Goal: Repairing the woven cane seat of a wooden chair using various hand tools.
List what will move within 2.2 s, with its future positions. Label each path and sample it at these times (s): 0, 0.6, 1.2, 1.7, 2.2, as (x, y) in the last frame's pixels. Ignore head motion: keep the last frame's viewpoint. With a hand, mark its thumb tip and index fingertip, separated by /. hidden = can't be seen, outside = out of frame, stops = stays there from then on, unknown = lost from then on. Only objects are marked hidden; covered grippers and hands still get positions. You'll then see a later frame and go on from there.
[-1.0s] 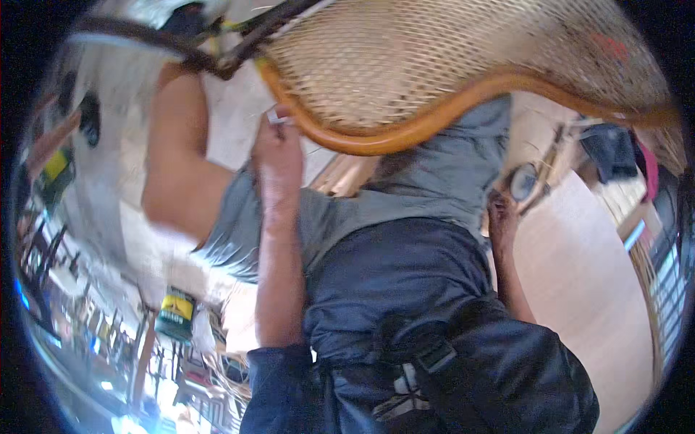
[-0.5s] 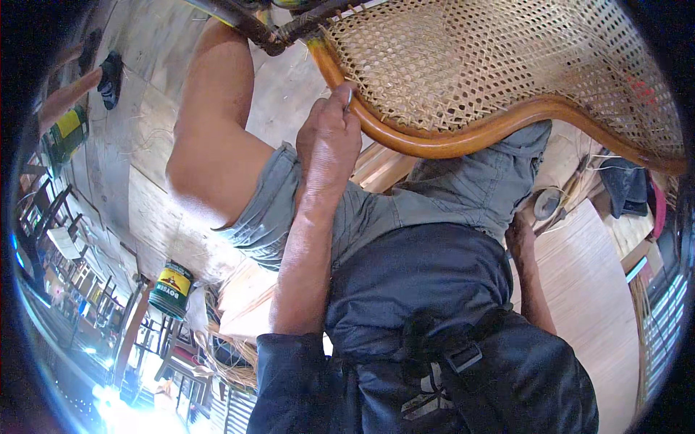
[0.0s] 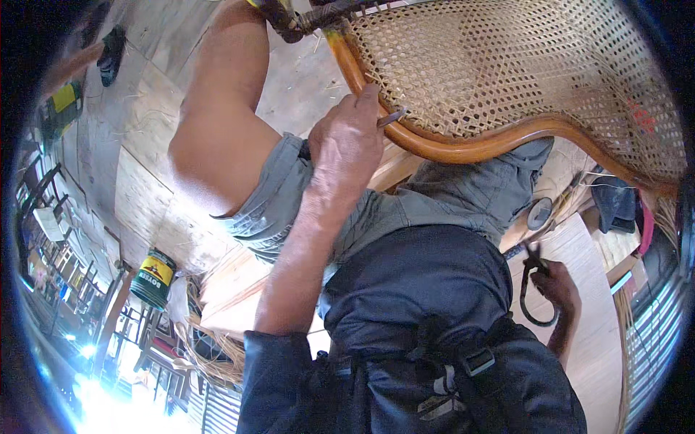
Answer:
black-handled scissors: (532, 276) (459, 141) (466, 146) hidden hidden
small knife with dark handle: (382, 122) (353, 130) (346, 128) (339, 136) (422, 128)
left hand: (366, 122)/(368, 95) (357, 126)/(359, 107) (358, 124)/(364, 112) (325, 94)/(352, 92) (355, 95)/(364, 95)
right hand: (525, 272)/(523, 261) (406, 119)/(441, 149) (400, 121)/(429, 129) (515, 234)/(519, 227) (427, 142)/(428, 130)

